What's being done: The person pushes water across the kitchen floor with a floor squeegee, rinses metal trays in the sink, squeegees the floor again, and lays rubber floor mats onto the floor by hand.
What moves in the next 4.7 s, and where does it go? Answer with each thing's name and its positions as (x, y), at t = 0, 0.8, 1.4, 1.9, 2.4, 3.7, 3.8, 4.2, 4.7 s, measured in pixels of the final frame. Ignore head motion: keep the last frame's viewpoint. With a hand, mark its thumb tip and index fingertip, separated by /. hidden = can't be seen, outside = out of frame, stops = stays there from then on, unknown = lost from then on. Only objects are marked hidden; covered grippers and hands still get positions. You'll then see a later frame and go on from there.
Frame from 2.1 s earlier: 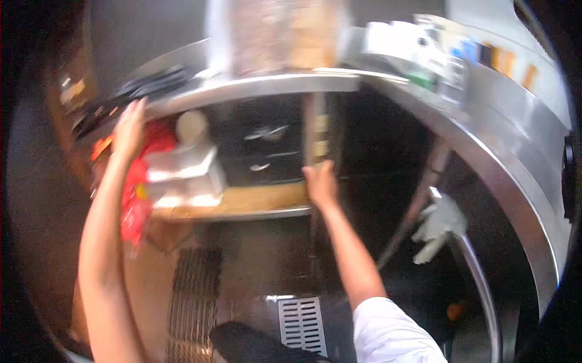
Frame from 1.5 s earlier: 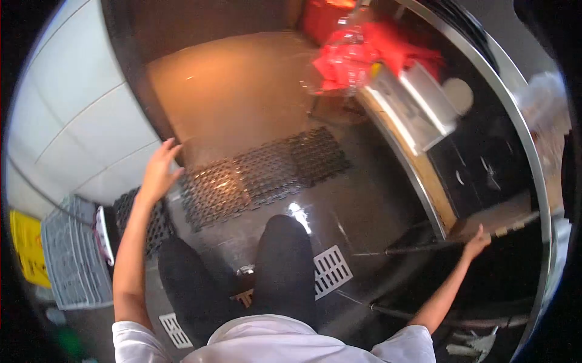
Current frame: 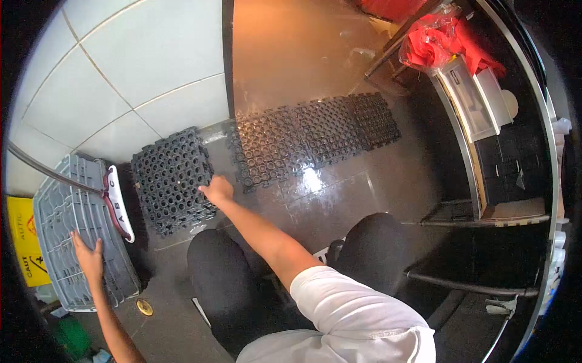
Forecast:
black perforated rubber mat tile: (172, 178) (175, 179) (172, 178) (199, 168) (359, 143) (400, 166) (401, 166) (399, 169) (394, 166)
right hand: (201, 188)/(214, 183) (294, 159)/(314, 150) (199, 179)/(212, 171) (225, 170)/(231, 168) (378, 140)/(379, 131) (411, 191)/(413, 193) (410, 192)/(413, 193) (407, 197)/(412, 195) (404, 192)/(410, 193)

